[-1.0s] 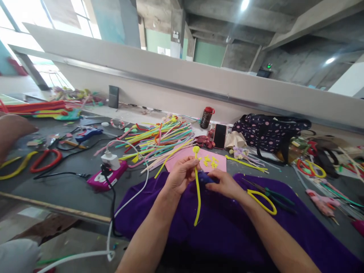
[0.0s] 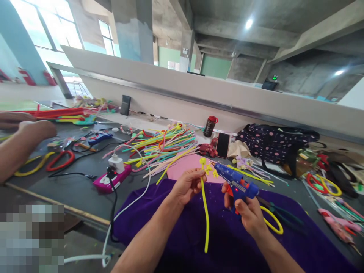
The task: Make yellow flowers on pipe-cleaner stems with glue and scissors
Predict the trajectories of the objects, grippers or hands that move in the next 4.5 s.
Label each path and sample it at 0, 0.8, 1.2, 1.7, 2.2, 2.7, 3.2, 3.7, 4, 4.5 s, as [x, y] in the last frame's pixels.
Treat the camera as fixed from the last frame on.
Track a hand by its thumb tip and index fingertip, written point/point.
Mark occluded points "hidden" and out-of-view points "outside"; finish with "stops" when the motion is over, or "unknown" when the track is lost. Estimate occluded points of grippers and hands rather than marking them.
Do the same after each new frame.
blue hot glue gun: [237, 184] [230, 187] [228, 188] stops
right hand: [236, 200]/[226, 191] [226, 205]/[222, 198] [224, 203]/[221, 197] stops

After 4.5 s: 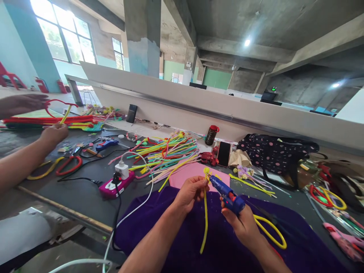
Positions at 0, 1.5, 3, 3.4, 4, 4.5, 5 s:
yellow pipe-cleaner stem with flower head: [206, 209] [200, 201] [203, 224] [192, 216] [188, 222] stops
blue hot glue gun: [227, 196] [226, 181] [212, 188] stops
left hand: [208, 180]/[208, 185] [201, 174]/[200, 178] [215, 188]/[215, 194] [217, 196]/[218, 201] [216, 199]/[217, 204] stops
right hand: [224, 210]/[222, 208] [228, 187]/[222, 186] [223, 190]/[221, 189] [230, 187]/[227, 189] [226, 193]/[223, 196] stops

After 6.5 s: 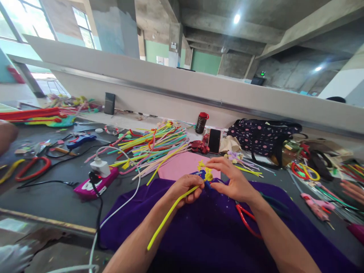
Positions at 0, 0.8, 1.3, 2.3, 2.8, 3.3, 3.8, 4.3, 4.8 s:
yellow pipe-cleaner stem with flower head: [173, 207] [175, 207] [193, 201] [202, 195] [201, 201] [203, 201] [200, 200] [198, 198] [207, 203]
scissors with red and yellow handles: [239, 207] [239, 207] [239, 207] [239, 207] [239, 207] [239, 207] [243, 202] [245, 203] [246, 192]
left hand: [202, 182]/[203, 188] [205, 186]/[205, 192] [199, 173]/[202, 176] [199, 174]/[197, 176] [197, 171]/[198, 176] [201, 176]/[198, 177] [200, 174]/[197, 176] stops
right hand: [214, 184]/[207, 168] [212, 190]/[207, 184] [211, 170]/[209, 173] [200, 182]/[199, 188] [198, 183]/[197, 192] [207, 174]/[206, 180] [252, 205]/[247, 200] [255, 203]/[252, 201] [242, 208]/[243, 179]

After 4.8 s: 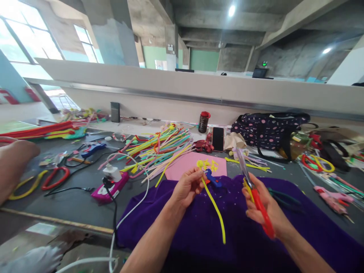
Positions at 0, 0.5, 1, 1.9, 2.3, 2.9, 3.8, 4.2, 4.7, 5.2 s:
yellow pipe-cleaner stem with flower head: [213, 200] [209, 193] [214, 175] [214, 177] [216, 178] [214, 178] [196, 206] [198, 206] [204, 205] [205, 203]
scissors with red and yellow handles: [251, 188] [218, 185] [213, 187] [213, 185] [214, 185] [215, 187] [247, 194] [255, 201] stops
right hand: [248, 203]/[248, 175] [214, 195]/[218, 169] [209, 199]/[213, 176] [211, 195]/[213, 175] [211, 194]/[214, 175] [211, 194]/[214, 176] [245, 200]/[246, 183] [257, 206]/[253, 190] [231, 197]/[227, 197] [202, 175]/[204, 183]

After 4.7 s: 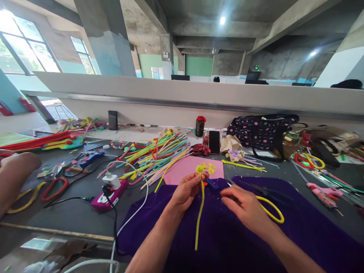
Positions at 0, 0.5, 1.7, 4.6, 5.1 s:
yellow pipe-cleaner stem with flower head: [201, 207] [203, 205] [188, 191] [195, 196] [195, 197]
left hand: [202, 176]/[205, 177] [198, 174]/[202, 173] [190, 166]/[190, 166] [195, 172]/[196, 174] [197, 171]/[197, 174]
right hand: [227, 198]/[224, 198] [199, 178]/[201, 186] [206, 250]/[205, 256] unknown

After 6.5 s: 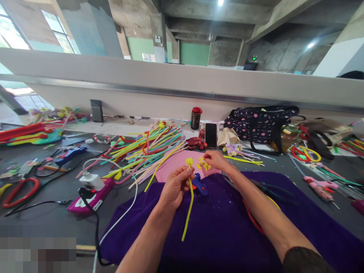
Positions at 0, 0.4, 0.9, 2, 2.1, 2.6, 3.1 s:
yellow pipe-cleaner stem with flower head: [192, 200] [192, 200] [194, 200] [193, 201] [196, 201] [200, 209] [198, 206]
small yellow pipe-cleaner petal: [206, 164] [206, 164] [206, 164] [202, 160] [205, 162] [198, 172] [198, 172]
left hand: [193, 169]/[193, 173] [193, 169]/[193, 173] [193, 170]/[194, 172] [193, 170]/[194, 172] [193, 170]/[195, 172] [196, 173]/[197, 176] [197, 174]/[198, 178]
right hand: [207, 159]/[204, 159] [207, 159]/[205, 160] [206, 162]/[204, 162] [204, 156]/[201, 154] [206, 156]/[204, 155] [201, 175]/[202, 173] [202, 172]/[202, 174]

